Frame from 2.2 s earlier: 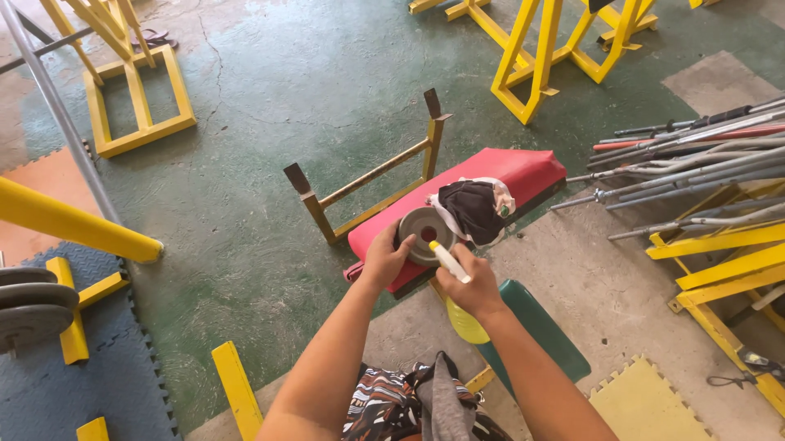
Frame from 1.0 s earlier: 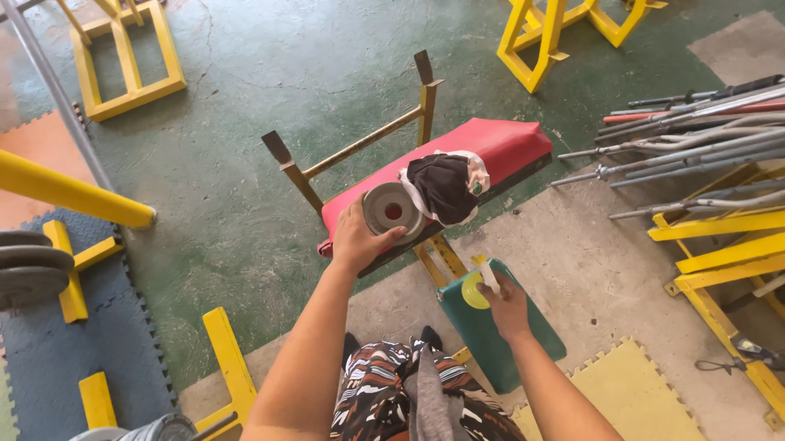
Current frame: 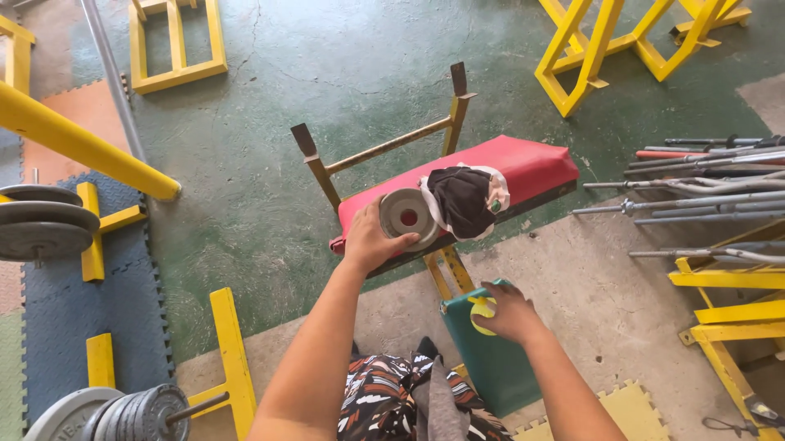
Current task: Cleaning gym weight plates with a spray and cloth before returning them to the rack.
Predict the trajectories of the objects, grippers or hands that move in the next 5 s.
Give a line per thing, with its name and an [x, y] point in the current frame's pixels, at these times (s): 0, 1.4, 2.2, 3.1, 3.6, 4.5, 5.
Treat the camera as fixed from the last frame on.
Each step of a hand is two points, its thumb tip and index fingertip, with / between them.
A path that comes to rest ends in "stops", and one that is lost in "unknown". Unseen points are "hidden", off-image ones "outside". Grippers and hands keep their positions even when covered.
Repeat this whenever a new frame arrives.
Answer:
small gray weight plate: [408, 218] [393, 221] [395, 223] [416, 219] [414, 222] [380, 256] [232, 351]
black and white cloth: [465, 200] [416, 217] [396, 204] [396, 226] [471, 178] [508, 180] hidden
left hand: [418, 239]/[382, 195] [374, 211]/[388, 199] [358, 193]/[380, 199] [366, 196]/[392, 210] [395, 208]/[395, 204] [359, 245]/[350, 241] [182, 380]/[180, 371]
right hand: [475, 319]/[483, 285] [427, 243]/[423, 227] [400, 224]/[402, 204] [404, 251]/[399, 239] [468, 202]/[469, 185] [402, 247]/[391, 230] [258, 320]/[241, 306]

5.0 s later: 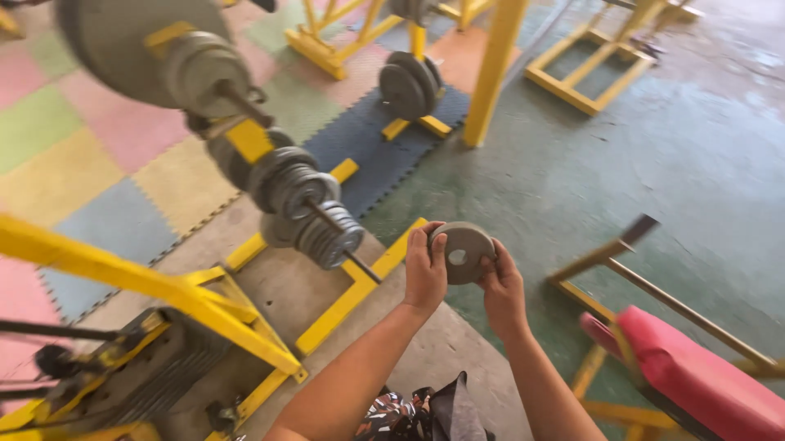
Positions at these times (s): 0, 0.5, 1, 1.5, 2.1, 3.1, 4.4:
small gray weight plate: [461, 254] [290, 220] [251, 138] [246, 108] [231, 84] [212, 77] [210, 72]
left hand: [442, 234]/[441, 228] [274, 215]/[275, 208] [239, 148]/[235, 143] [230, 124]/[225, 123] [216, 106]/[209, 100] [207, 100]/[194, 106] [278, 206]/[270, 232]
right hand: [486, 258]/[486, 239] [340, 213]/[336, 195] [302, 140]/[293, 122] [284, 116]/[273, 102] [269, 104]/[257, 85] [253, 96]/[251, 80] [307, 193]/[312, 198]

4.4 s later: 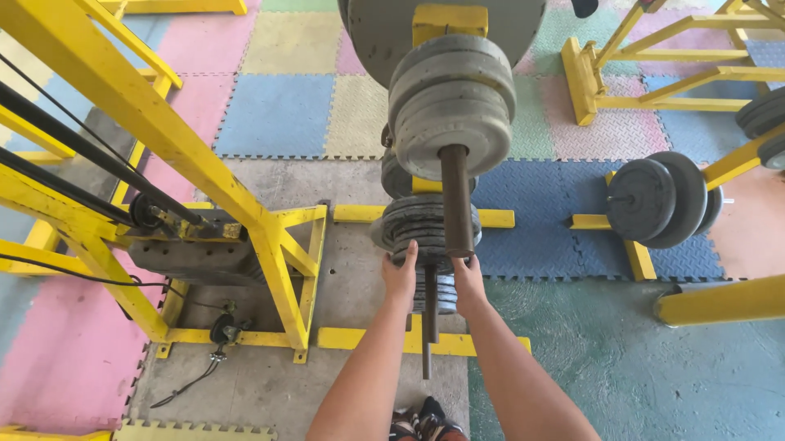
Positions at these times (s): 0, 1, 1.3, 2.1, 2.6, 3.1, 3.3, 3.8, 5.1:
black weight plate: [432, 254] [431, 298] [434, 314] outside outside outside outside outside outside
left hand: [415, 243]/[389, 250] [419, 287]/[400, 286] [420, 295]/[402, 295] [503, 420]/[454, 404] outside outside outside outside outside
right hand: [454, 249]/[456, 250] [460, 293]/[460, 294] [458, 306]/[463, 308] outside outside outside outside outside unknown

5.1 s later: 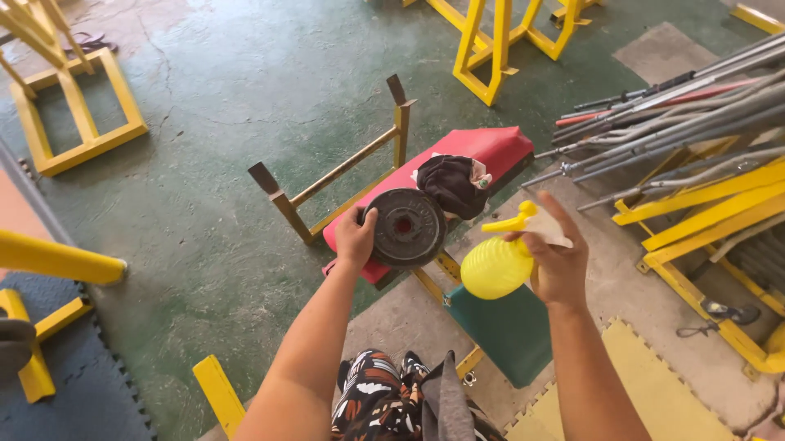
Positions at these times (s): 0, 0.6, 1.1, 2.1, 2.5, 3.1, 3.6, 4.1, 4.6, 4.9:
yellow spray bottle: [503, 260] [465, 251] [429, 227] [456, 310] [437, 276] [452, 303] [502, 291] stops
right hand: [527, 237]/[541, 199] [473, 214]/[466, 199] [408, 220]/[401, 187] [413, 275]/[416, 266] [401, 227]/[415, 228] [422, 268]/[428, 260] [502, 272]/[511, 256] [511, 297]/[516, 270] [505, 285]/[525, 262] [498, 279]/[532, 253]

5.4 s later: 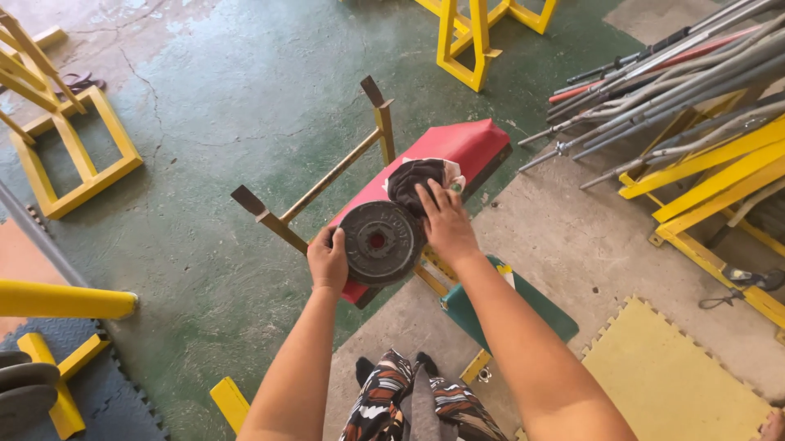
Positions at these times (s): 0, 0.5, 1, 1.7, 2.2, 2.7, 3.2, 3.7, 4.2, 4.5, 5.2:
black and white cloth: [423, 184] [429, 189] [383, 218] [381, 249] [396, 216] [385, 216] [370, 207] [396, 260] [410, 250] [392, 235] [413, 236]
left hand: [340, 230]/[339, 229] [333, 230]/[335, 228] [324, 227]/[345, 229] [332, 220]/[346, 225] [327, 223]/[346, 227] [323, 225]/[348, 230] [324, 227]/[347, 230] [325, 223]/[346, 225] [324, 228]/[342, 228] [322, 228]/[342, 230] [317, 228]/[341, 230]
right hand: [424, 220]/[419, 186] [425, 197]/[432, 189] [362, 257]/[347, 236] [372, 283]/[363, 266] [364, 230]/[363, 214] [365, 230]/[359, 215] [377, 215]/[369, 196] [368, 284]/[375, 274] [403, 276]/[400, 258] [363, 261]/[370, 240] [392, 263]/[395, 246]

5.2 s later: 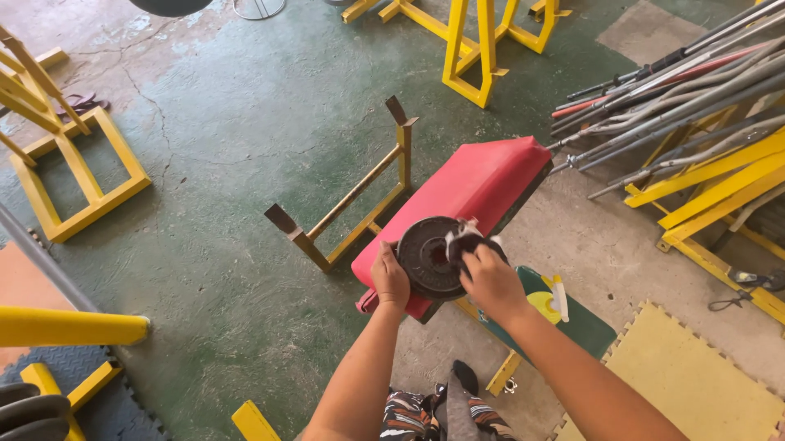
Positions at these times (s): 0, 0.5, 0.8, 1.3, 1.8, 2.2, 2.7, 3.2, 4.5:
black and white cloth: [473, 247] [434, 246] [429, 222] [483, 260] [439, 279] [472, 254] [436, 234] [444, 272] [483, 307]
left hand: [381, 242]/[400, 244] [378, 244]/[400, 244] [382, 245]/[399, 245] [382, 243]/[399, 244] [393, 245]/[398, 251] [394, 248]/[398, 255] [380, 253]/[396, 253] [373, 252]/[395, 252] [412, 249]/[409, 257]
right hand: [462, 274]/[464, 257] [411, 273]/[403, 255] [417, 243]/[413, 225] [462, 267]/[469, 256] [424, 300]/[426, 286] [479, 282]/[473, 269] [423, 248]/[421, 235] [445, 309]/[434, 293] [472, 271]/[469, 272]

